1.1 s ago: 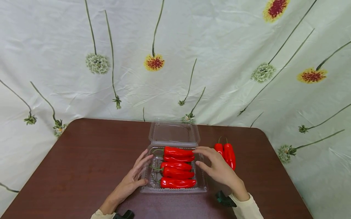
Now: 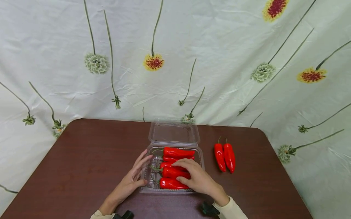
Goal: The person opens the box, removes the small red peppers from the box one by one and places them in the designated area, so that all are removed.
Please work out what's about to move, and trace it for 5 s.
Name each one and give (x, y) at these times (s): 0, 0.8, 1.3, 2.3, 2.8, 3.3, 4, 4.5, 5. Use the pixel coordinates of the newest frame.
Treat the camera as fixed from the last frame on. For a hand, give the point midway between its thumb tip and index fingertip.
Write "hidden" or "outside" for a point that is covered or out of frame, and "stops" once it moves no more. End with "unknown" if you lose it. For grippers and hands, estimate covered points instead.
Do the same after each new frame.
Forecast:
small red pepper: (177, 173) (176, 173) (176, 173) (178, 169) (181, 164) (188, 158) (201, 156) (212, 151) (230, 148)
right hand: (168, 172) (168, 173) (168, 173) (169, 169) (171, 163) (176, 158) (189, 153) (201, 146) (220, 141)

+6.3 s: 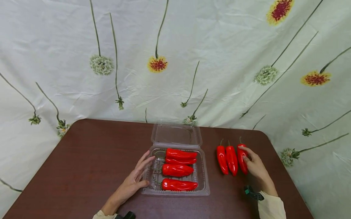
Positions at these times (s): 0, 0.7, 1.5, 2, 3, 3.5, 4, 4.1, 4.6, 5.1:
right hand: (234, 152) (233, 152) (234, 151) (236, 147) (196, 155) (177, 170) (165, 181) stops

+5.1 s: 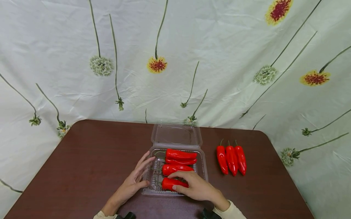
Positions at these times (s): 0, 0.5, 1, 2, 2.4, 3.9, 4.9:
small red pepper: (178, 185) (177, 183) (181, 173) (209, 158) (222, 153) (252, 155) (251, 158)
right hand: (163, 183) (162, 181) (169, 171) (197, 155) (210, 148) (240, 147) (240, 150)

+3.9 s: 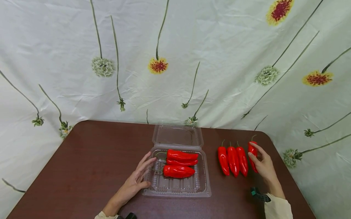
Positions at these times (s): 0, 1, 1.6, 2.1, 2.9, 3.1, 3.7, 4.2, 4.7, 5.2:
right hand: (242, 147) (241, 151) (241, 153) (242, 153) (243, 153) (244, 153) (238, 148) (219, 148) (199, 153) (181, 163)

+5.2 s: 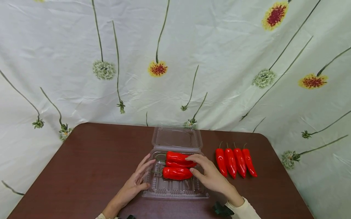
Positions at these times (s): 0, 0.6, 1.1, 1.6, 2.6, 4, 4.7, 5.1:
small red pepper: (178, 173) (178, 173) (176, 176) (175, 178) (175, 178) (184, 168) (205, 166) (215, 169)
right hand: (181, 165) (170, 171) (168, 174) (166, 176) (165, 177) (175, 166) (195, 159) (205, 162)

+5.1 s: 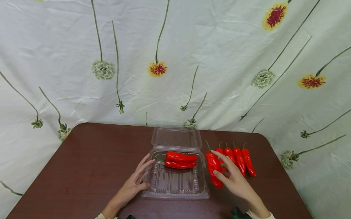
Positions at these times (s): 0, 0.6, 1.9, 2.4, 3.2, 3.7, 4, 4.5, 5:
small red pepper: (214, 169) (224, 183) (226, 197) stops
right hand: (205, 162) (215, 173) (213, 188) (214, 187) (216, 180) (212, 176) (208, 171) (194, 161) (176, 158)

